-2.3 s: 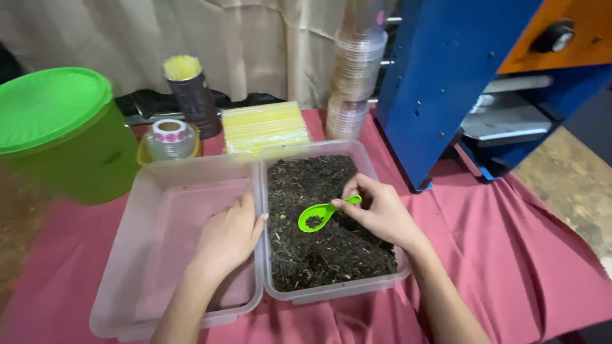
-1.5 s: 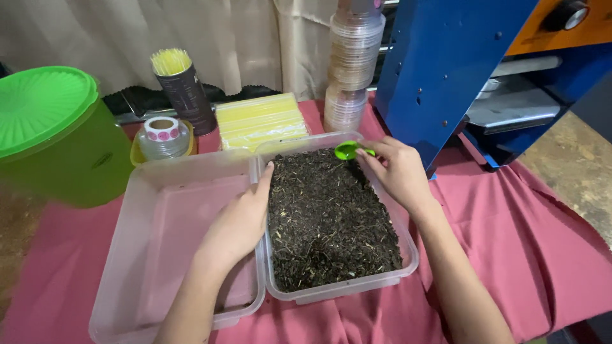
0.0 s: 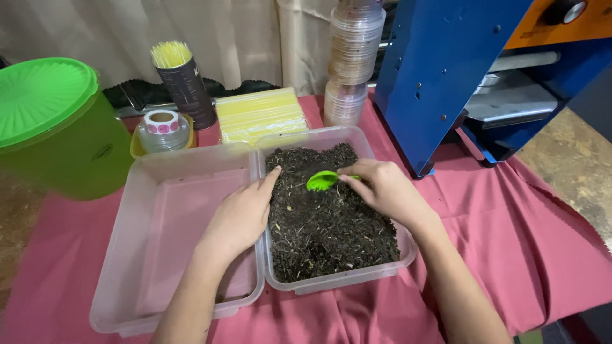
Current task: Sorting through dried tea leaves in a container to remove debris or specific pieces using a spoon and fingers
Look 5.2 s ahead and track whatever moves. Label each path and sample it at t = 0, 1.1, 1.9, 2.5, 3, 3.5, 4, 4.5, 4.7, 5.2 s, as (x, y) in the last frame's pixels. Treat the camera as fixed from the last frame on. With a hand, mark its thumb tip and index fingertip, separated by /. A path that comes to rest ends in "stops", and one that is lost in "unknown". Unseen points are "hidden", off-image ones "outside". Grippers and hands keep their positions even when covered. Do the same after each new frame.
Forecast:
green plastic spoon: (333, 179) (334, 161) (364, 165) (357, 167) (350, 168) (346, 165) (342, 168) (348, 160) stops
right hand: (341, 178)/(337, 177) (343, 170)/(338, 165) (370, 158)/(371, 159) (377, 153)/(371, 159) (369, 150)/(363, 158) (366, 151)/(360, 158) (360, 153)/(356, 161) (370, 148)/(363, 154) (365, 149)/(360, 154) (364, 149)/(358, 152)

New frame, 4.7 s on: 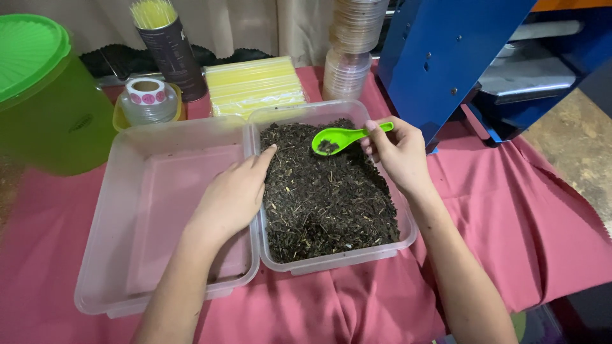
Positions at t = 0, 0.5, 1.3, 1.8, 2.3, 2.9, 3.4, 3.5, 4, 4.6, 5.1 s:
green plastic spoon: (347, 137) (345, 136) (328, 152) (325, 156) (323, 161) (332, 138) (324, 157) (323, 157) (320, 155) (319, 146) (320, 144)
thin brown tea stem: hidden hidden hidden hidden hidden (310, 146) (299, 161) (298, 163) (304, 165) (305, 153) (305, 155)
left hand: (260, 177)/(272, 149) (259, 177)/(272, 150) (291, 171)/(289, 162) (290, 179)/(289, 172) (288, 177)/(288, 172) (284, 169)/(284, 162) (284, 166)/(285, 162) (285, 167)/(285, 161) (285, 163)/(285, 158) (275, 161)/(285, 150) (277, 162)/(285, 151)
right hand: (368, 124)/(362, 130) (367, 123)/(360, 127) (351, 133)/(344, 139) (346, 136)/(340, 142) (342, 141)/(337, 147) (351, 130)/(343, 129) (349, 135)/(340, 142) (346, 137)/(339, 145) (344, 139)/(337, 144) (345, 138)/(334, 136) (346, 136)/(336, 137)

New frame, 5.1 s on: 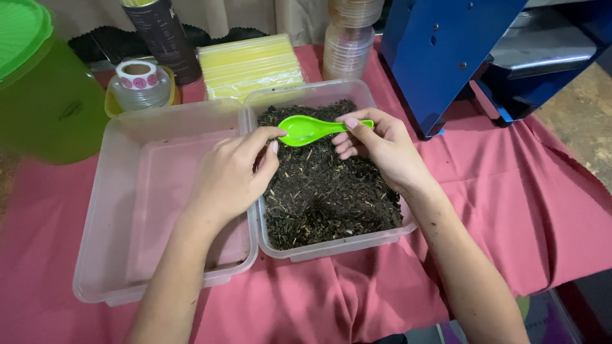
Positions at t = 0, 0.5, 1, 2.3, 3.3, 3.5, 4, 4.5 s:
green plastic spoon: (318, 128) (317, 163) (330, 160) (313, 144) (312, 164) stops
thin brown tea stem: (302, 140) (307, 167) (314, 169) (287, 159) (297, 159) (302, 159) (303, 154) (309, 143)
left hand: (272, 148)/(280, 136) (273, 147)/(282, 135) (272, 149)/(280, 136) (279, 163)/(276, 159) (284, 161)/(282, 154) (284, 162)/(284, 156) (287, 157)/(290, 151) (283, 160)/(297, 143)
right hand: (346, 119)/(335, 120) (348, 134)/(338, 140) (347, 128)/(334, 131) (341, 128)/(328, 133) (331, 144)/(325, 130) (314, 163)/(309, 151) (317, 152)/(315, 149) (323, 145)/(322, 144)

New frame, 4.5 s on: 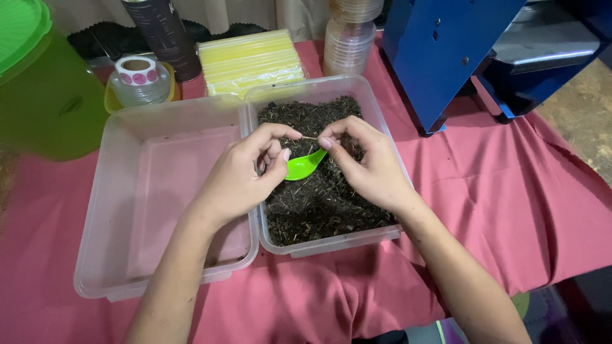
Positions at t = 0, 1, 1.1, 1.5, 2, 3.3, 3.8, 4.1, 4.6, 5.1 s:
thin brown tea stem: (309, 139) (309, 152) (309, 153) (300, 148) (306, 157) (298, 90) (275, 98) (271, 98) (263, 104) (263, 103)
left hand: (283, 156)/(297, 139) (302, 175)/(312, 139) (302, 175)/(311, 141) (295, 167)/(301, 133) (299, 171)/(306, 145) (272, 121)/(276, 118) unknown
right hand: (323, 141)/(321, 140) (313, 165)/(306, 169) (312, 167)/(306, 171) (325, 148)/(310, 142) (310, 161)/(301, 156) (314, 91)/(310, 79) (296, 76)/(292, 73) (290, 93)/(286, 94) (290, 98)/(282, 106) (291, 91)/(287, 106)

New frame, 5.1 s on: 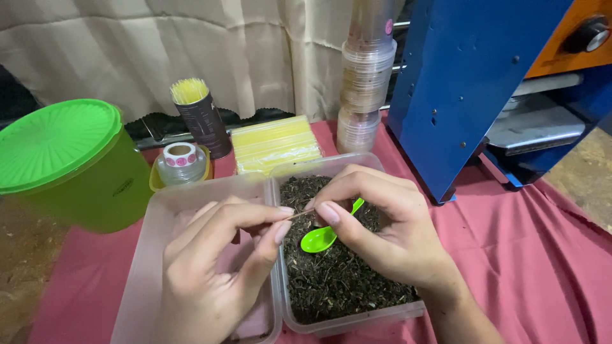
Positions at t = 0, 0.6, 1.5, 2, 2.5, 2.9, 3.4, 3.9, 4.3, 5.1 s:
thin brown tea stem: (300, 214) (301, 254) (317, 274) (316, 250) (302, 263) (309, 251) (310, 250) (324, 260) (327, 255) (353, 228)
left hand: (284, 224)/(286, 219) (287, 252)/(285, 248) (291, 288)/(289, 272) (296, 254)/(288, 249) (288, 260)/(291, 249) (299, 257)/(308, 238) (294, 255)/(299, 229) (303, 262)/(305, 233) (307, 270)/(307, 226) (327, 302)/(313, 221)
right hand: (322, 208)/(318, 214) (343, 240)/(336, 268) (347, 265)/(339, 261) (343, 250)/(338, 239) (307, 269)/(308, 260) (309, 264)/(311, 252) (313, 274)/(314, 263) (344, 283)/(334, 268) (348, 281)/(336, 268) (396, 234)/(355, 213)

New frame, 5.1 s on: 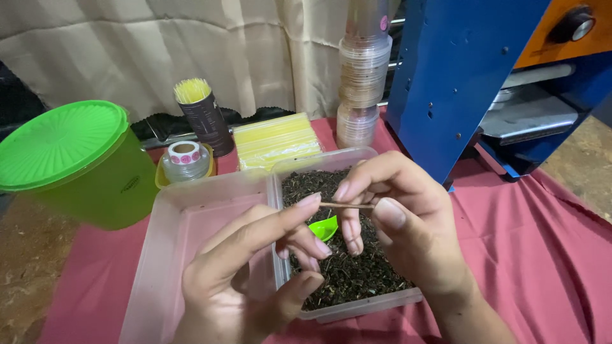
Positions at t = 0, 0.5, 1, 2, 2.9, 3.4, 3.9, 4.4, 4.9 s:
thin brown tea stem: (346, 205) (327, 204) (324, 203) (303, 225) (300, 214) (263, 210) (249, 241) (239, 259) (237, 261)
left hand: (323, 272)/(309, 200) (299, 231)/(299, 204) (295, 236)/(297, 206) (284, 225)/(280, 229) (279, 215)/(281, 217) (245, 217)/(248, 214) (232, 239)/(228, 250) (233, 258)/(231, 260) (233, 258)/(232, 263)
right hand: (384, 207)/(348, 193) (360, 207)/(351, 197) (356, 212)/(350, 197) (329, 210)/(326, 227) (321, 205)/(319, 223) (283, 211)/(279, 213) (261, 246)/(272, 237) (257, 234)/(262, 222) (254, 235)/(258, 227)

